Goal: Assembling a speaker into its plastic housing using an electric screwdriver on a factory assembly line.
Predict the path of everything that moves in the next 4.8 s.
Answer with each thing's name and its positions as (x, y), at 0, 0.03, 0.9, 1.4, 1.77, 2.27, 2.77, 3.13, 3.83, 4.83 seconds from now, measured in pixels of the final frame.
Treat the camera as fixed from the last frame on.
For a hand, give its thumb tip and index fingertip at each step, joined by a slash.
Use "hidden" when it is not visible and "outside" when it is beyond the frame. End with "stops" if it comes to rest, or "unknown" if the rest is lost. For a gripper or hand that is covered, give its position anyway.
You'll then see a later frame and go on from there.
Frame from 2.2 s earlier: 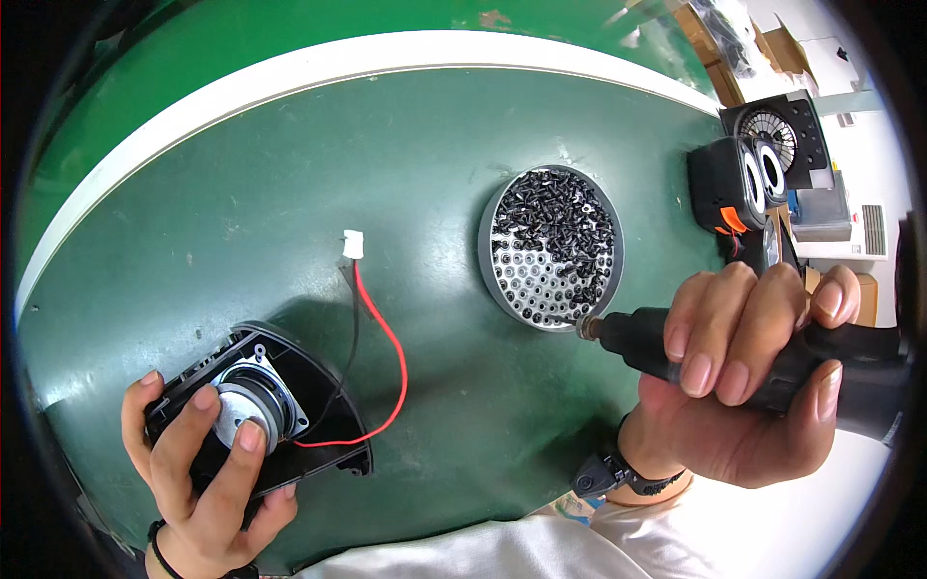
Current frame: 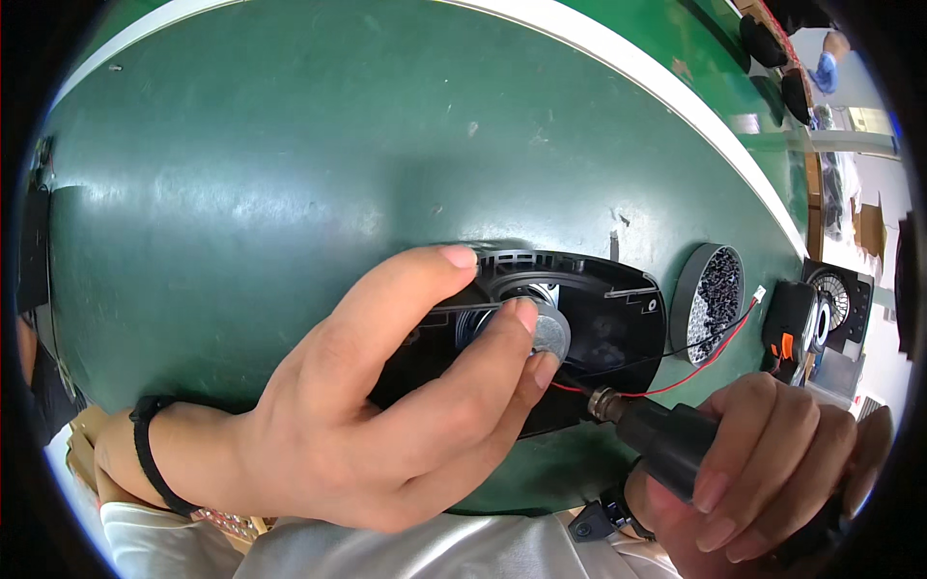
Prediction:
black electric screwdriver: (739, 478) (736, 474) (713, 476) (734, 508) (784, 464) (811, 434) (805, 418) (810, 416) hidden (769, 469)
black housing with wired speaker: (529, 340) (524, 339) (527, 342) (553, 344) (539, 355) (533, 345) (517, 344) (516, 353) (513, 344) (501, 323)
left hand: (470, 374)/(510, 367) (470, 373)/(509, 367) (461, 364)/(511, 356) (484, 372)/(524, 359) (476, 380)/(524, 369) (428, 395)/(473, 367) (373, 406)/(447, 353) (391, 409)/(455, 360) (450, 384)/(483, 367) (462, 412)/(456, 379)

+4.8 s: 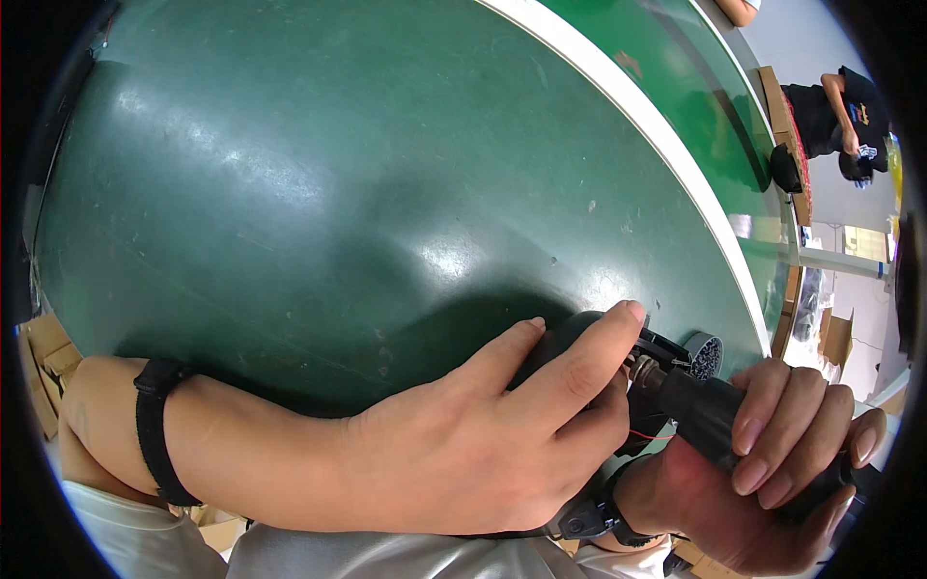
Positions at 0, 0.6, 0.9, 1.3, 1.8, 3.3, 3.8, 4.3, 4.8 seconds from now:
black electric screwdriver: (768, 441) (789, 444) outside hidden hidden hidden hidden hidden hidden
black housing with wired speaker: (601, 376) (601, 373) (609, 417) (617, 400) (535, 172) outside stops
empty black plastic housing: hidden hidden hidden hidden hidden (855, 258) (771, 185) (783, 197) (800, 216)
left hand: (570, 436)/(565, 412) (559, 431)/(563, 400) (559, 446)/(571, 419) (545, 429)/(589, 396) (652, 326)/(627, 146) (583, 100)/(590, 74) (540, 104)/(543, 95) (583, 121)/(579, 117) (587, 108)/(587, 101)

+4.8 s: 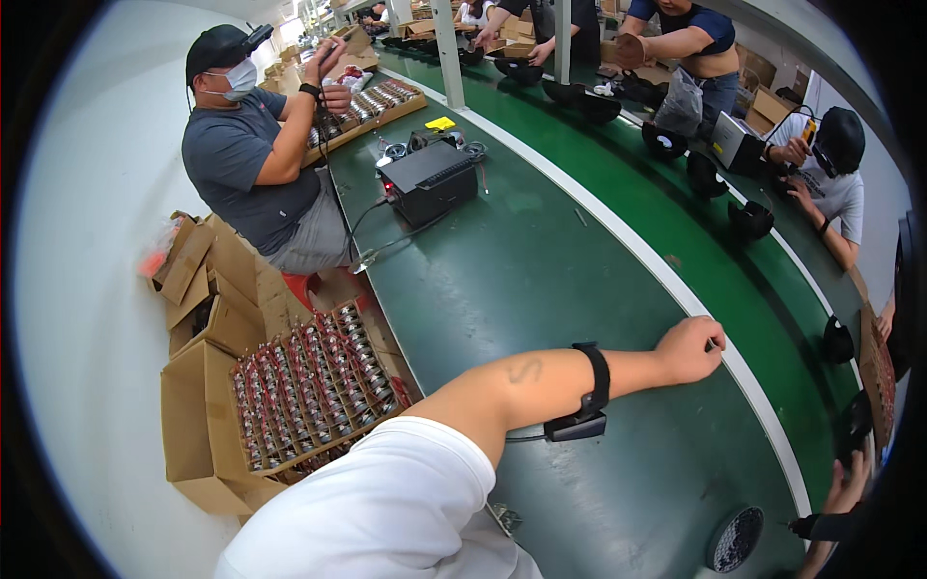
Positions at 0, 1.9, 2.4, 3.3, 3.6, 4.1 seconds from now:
empty black plastic housing: (855, 420) (690, 447) (689, 445) (669, 448) (671, 457) (740, 377)
left hand: (714, 351)/(716, 348) (671, 448)/(682, 417) (677, 438)/(681, 414) (670, 434)/(671, 426) (661, 424)/(662, 431) (643, 385)/(647, 385)
right hand: (846, 467)/(857, 451) outside (706, 503)/(726, 480) (704, 506)/(719, 484) (683, 508)/(701, 486) (732, 417)/(731, 417)

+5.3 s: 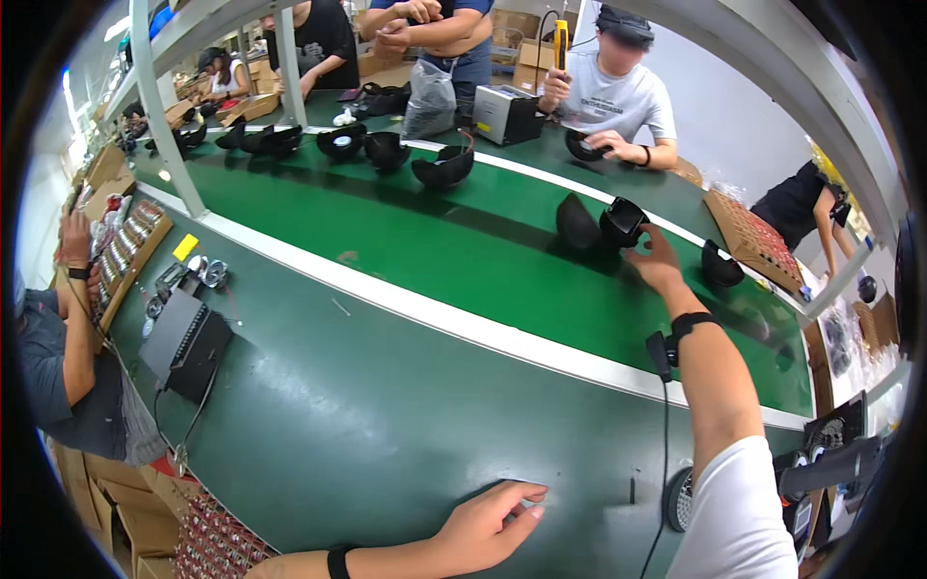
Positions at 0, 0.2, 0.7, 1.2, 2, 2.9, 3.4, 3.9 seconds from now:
empty black plastic housing: (623, 221) (597, 214) stops
empty black plastic housing: (577, 221) (558, 220) (467, 194) stops
left hand: (535, 514)/(540, 490) (536, 516)/(539, 492) (521, 515)/(527, 493) (524, 515)/(531, 493) (536, 512)/(544, 492) (644, 467)/(619, 453) (653, 503)/(642, 467) (654, 517)/(651, 495)
right hand: (622, 252)/(639, 226) (589, 246)/(605, 218) (490, 224)/(505, 185) (611, 278)/(611, 276) (614, 296)/(621, 286) (602, 289)/(599, 287) (605, 311)/(604, 309) (595, 345)/(591, 337)

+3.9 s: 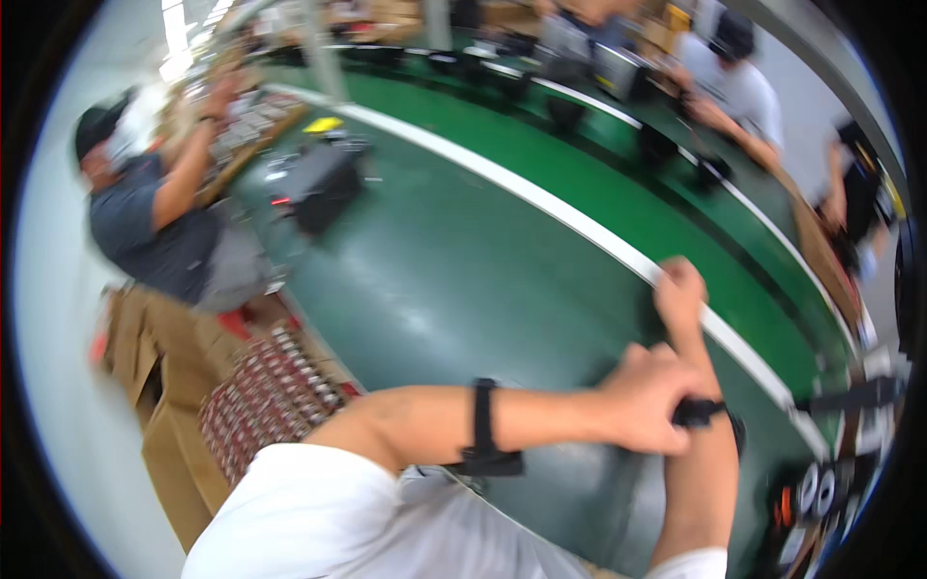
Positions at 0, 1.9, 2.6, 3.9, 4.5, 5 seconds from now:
left hand: (678, 427)/(681, 401) (680, 406)/(679, 424) (673, 441)/(665, 455) (627, 395)/(615, 401) (599, 191)/(602, 203) (571, 170)/(575, 178)
right hand: (665, 277)/(663, 271) (657, 282)/(656, 281) (668, 280)/(667, 278) (696, 279)/(695, 279) (659, 267)/(651, 281) (550, 336)/(546, 349)

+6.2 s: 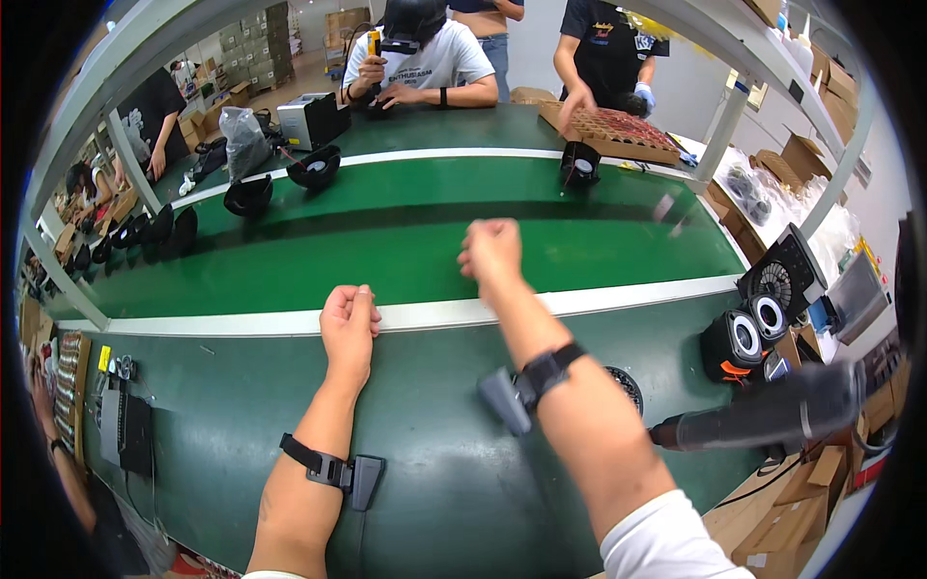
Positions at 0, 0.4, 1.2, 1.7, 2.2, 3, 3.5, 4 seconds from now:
black housing with wired speaker: (579, 165) (581, 163) (566, 177) (472, 317) (471, 453) (474, 461) stops
left hand: (363, 286)/(368, 298) (389, 288)/(390, 300) (395, 290)/(393, 301) (410, 334)/(391, 285) (445, 481)/(435, 391) (485, 501)/(461, 422) stops
right hand: (472, 227)/(483, 227) (573, 181)/(614, 170) (560, 192)/(582, 191) (505, 361)/(525, 340) (538, 479)/(536, 460) (502, 484)/(497, 442) (505, 486)/(500, 446) (498, 485)/(497, 444)

